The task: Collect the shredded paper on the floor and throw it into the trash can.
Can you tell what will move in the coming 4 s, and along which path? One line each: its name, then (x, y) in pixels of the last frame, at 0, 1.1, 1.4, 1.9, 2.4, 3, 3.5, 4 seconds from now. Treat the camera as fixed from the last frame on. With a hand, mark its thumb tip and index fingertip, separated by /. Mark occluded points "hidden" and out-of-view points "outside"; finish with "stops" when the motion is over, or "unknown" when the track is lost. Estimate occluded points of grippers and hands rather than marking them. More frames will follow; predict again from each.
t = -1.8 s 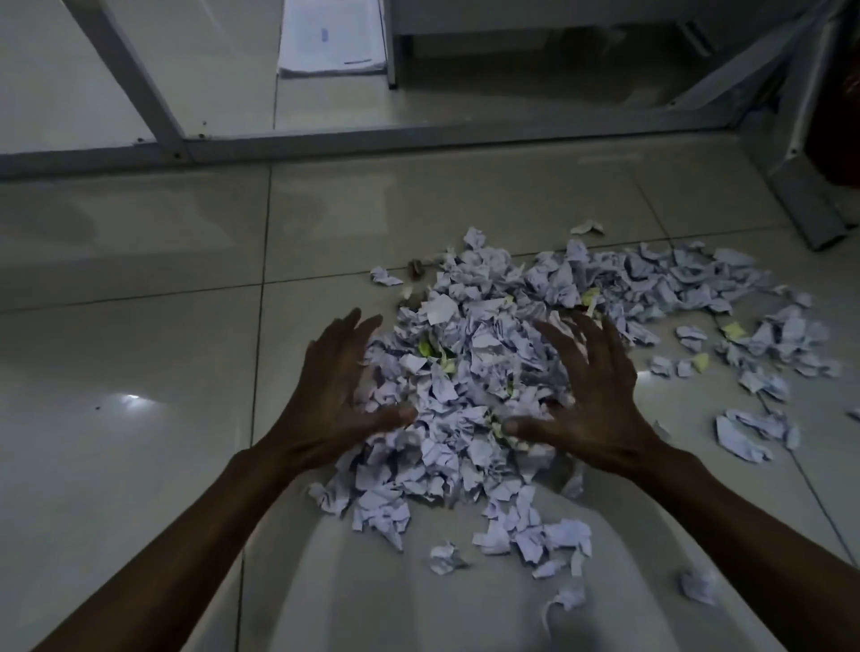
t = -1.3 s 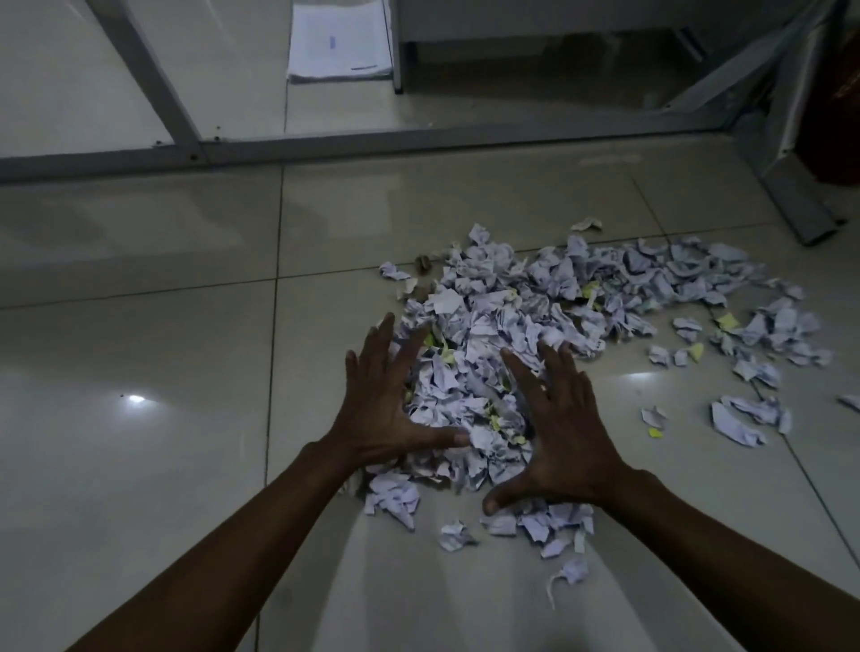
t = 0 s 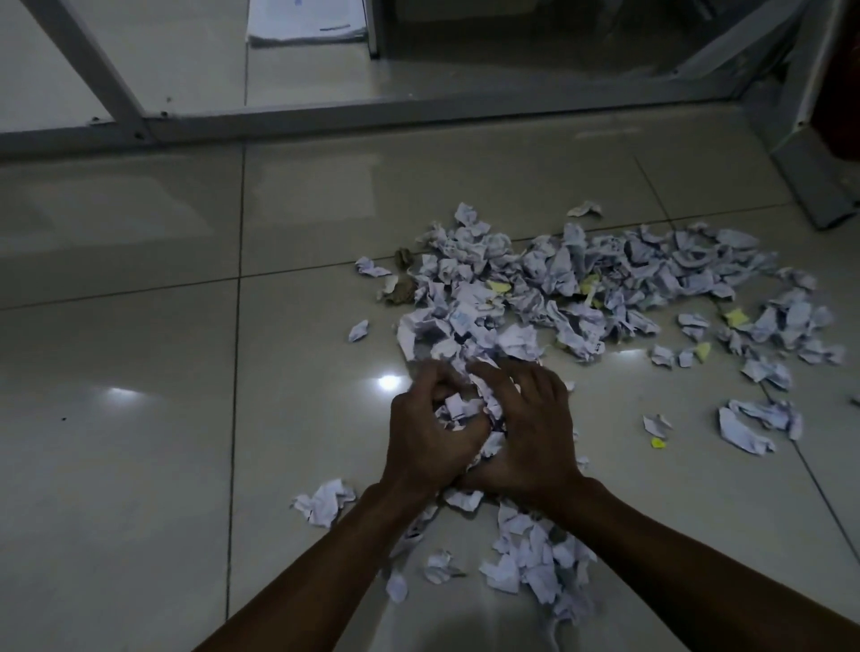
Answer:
large bunch of shredded paper: (473, 414) (472, 425) (530, 419) (656, 483) (626, 535) (645, 513) (726, 515) (791, 551)
small bunch of paper scraps: hidden hidden hidden (498, 443) (522, 458) (538, 459) (582, 472) (591, 497)
left hand: (483, 411)/(469, 393) (391, 454)/(347, 380) (424, 611)/(372, 438) outside/(504, 454) outside/(533, 470) (598, 555)/(549, 462) (585, 500)/(574, 459) (592, 495)/(563, 501)
right hand: (441, 460)/(474, 360) (458, 431)/(483, 424) (502, 426)/(525, 428) (631, 488)/(666, 512) (592, 542)/(619, 543) (646, 500)/(619, 463) (723, 491)/(705, 475) outside/(741, 489)

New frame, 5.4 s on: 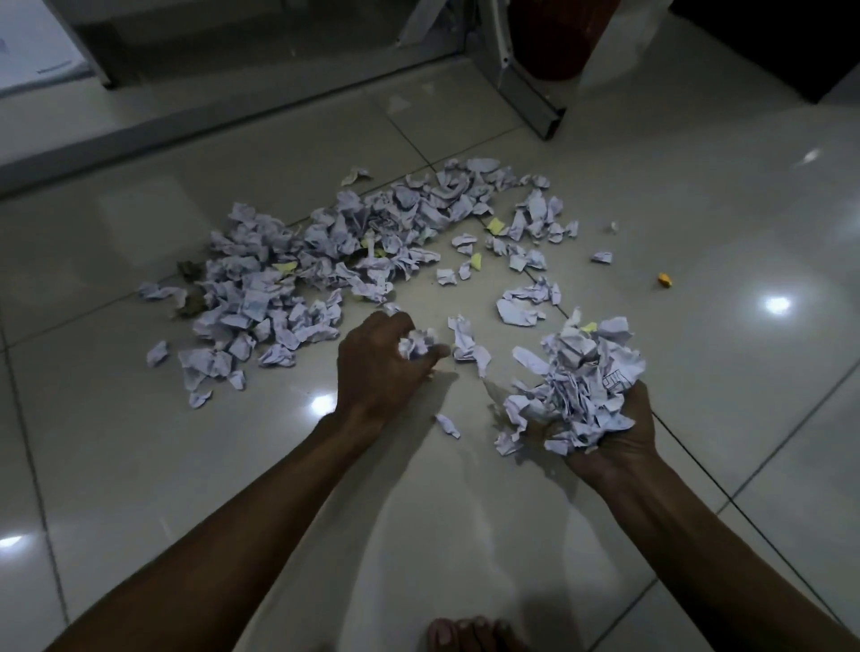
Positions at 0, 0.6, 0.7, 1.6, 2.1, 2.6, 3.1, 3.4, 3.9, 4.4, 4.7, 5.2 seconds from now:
large bunch of shredded paper: (578, 383) (616, 401) (618, 397) (602, 400) (586, 394) (550, 389) (535, 393) (554, 390) (657, 419) (671, 419) (679, 419) (661, 408)
small bunch of paper scraps: (415, 345) (480, 363) (482, 363) (413, 312) (419, 339) (352, 427) (367, 458) (380, 441) (452, 440) (501, 440) (528, 442) (517, 424)
left hand: (449, 344)/(414, 344) (486, 368)/(470, 351) (481, 374)/(471, 352) (409, 318)/(403, 311) (419, 332)/(408, 337) (358, 418)/(360, 413) (367, 450)/(349, 458) (377, 444)/(363, 445) (443, 444)/(443, 410) (489, 437)/(473, 429) (521, 453)/(495, 438) (517, 423)/(507, 423)
right hand: (579, 357)/(520, 354) (616, 361)/(546, 347) (616, 362)/(548, 346) (596, 364)/(525, 351) (581, 357)/(510, 347) (542, 354)/(474, 349) (530, 356)/(462, 347) (539, 358)/(474, 351) (689, 387)/(587, 362) (756, 427)/(649, 369) (681, 390)/(615, 373) (733, 387)/(622, 341)

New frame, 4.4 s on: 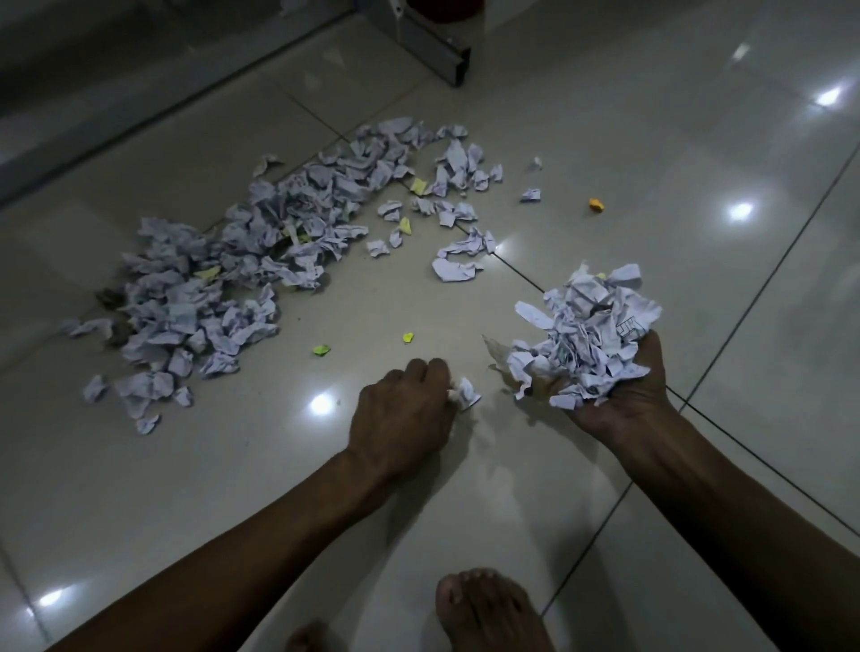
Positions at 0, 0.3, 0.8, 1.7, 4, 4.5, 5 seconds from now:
large bunch of shredded paper: (589, 336) (613, 336) (586, 328) outside hidden hidden hidden
small bunch of paper scraps: (454, 397) (487, 392) (468, 378) outside hidden hidden hidden
left hand: (441, 397)/(426, 393) (482, 405)/(454, 396) (468, 377)/(458, 379) outside unknown
right hand: (661, 324)/(565, 292) (611, 307)/(546, 306) (639, 291)/(545, 272) outside unknown

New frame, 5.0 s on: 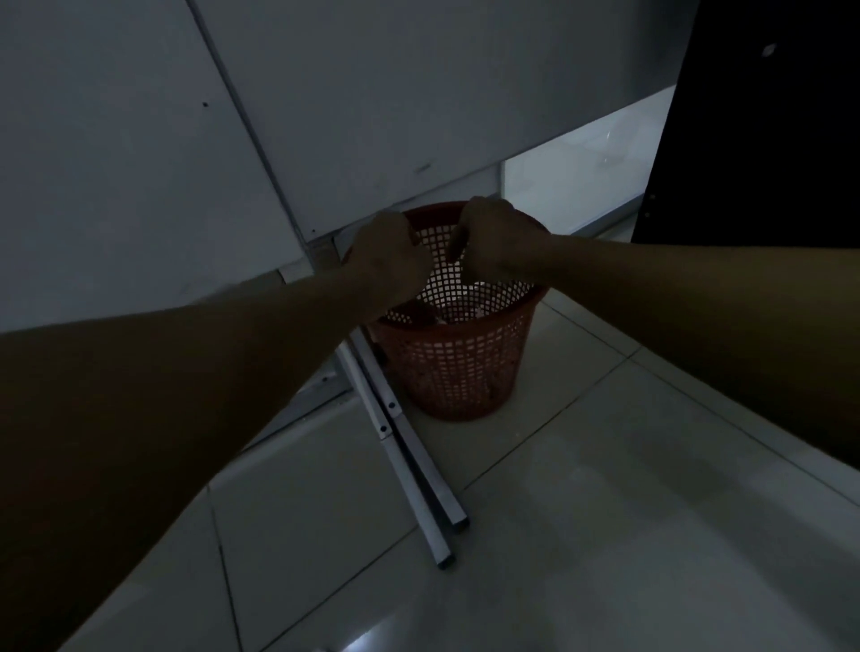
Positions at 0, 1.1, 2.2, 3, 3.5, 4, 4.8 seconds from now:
left hand: (421, 241)/(417, 241) outside outside outside outside outside outside
right hand: (467, 258)/(457, 234) outside outside outside outside outside outside

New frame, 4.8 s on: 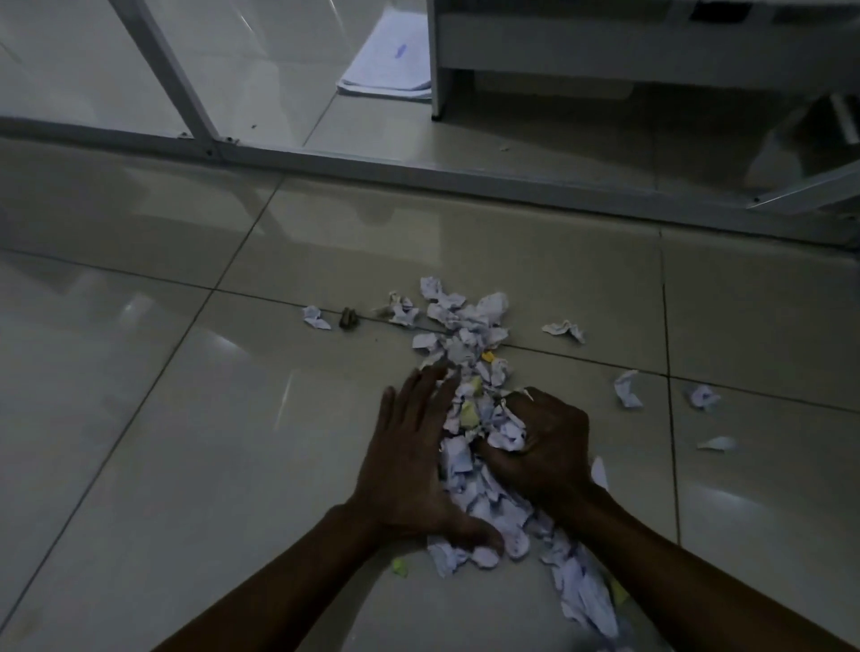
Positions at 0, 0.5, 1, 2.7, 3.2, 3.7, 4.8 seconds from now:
bunch of white and yellow paper scraps: (503, 423) (530, 424) (603, 432) outside hidden hidden hidden
bunch of crumpled paper scraps: (460, 450) (485, 455) (512, 467) hidden hidden hidden hidden
left hand: (499, 533)/(458, 371) (522, 462)/(499, 414) (522, 472)/(493, 463) unknown
right hand: (478, 425)/(499, 414) (505, 420)/(533, 439) (563, 433)/(610, 469) outside unknown

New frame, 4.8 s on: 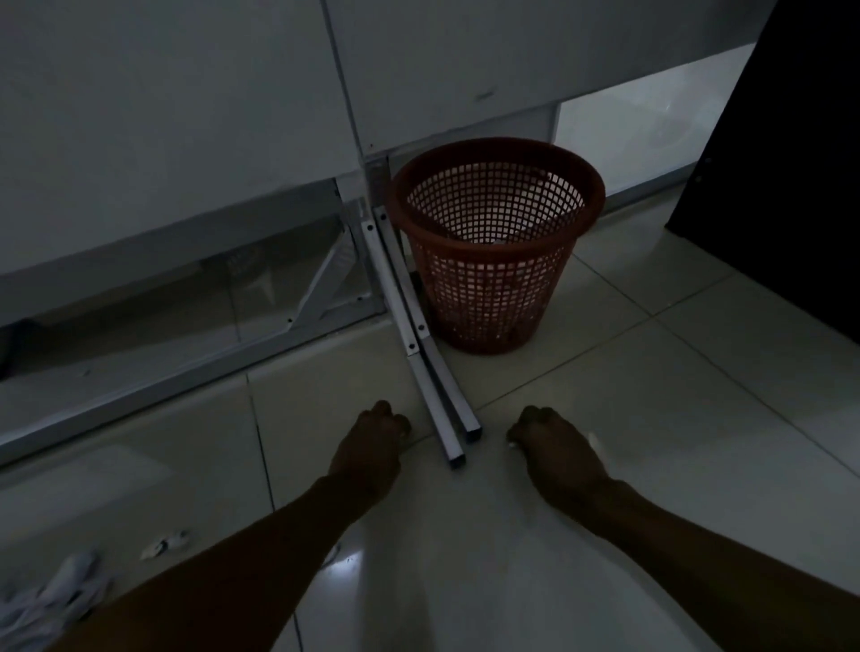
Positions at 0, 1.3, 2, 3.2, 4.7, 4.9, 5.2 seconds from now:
small handful of white paper scraps: (400, 433) outside outside outside hidden hidden hidden
handful of white paper scraps: outside outside outside outside (424, 551) (439, 546) (432, 549)
left hand: (387, 437)/(406, 420) outside outside outside outside outside outside
right hand: (531, 441)/(505, 432) outside outside outside outside outside outside

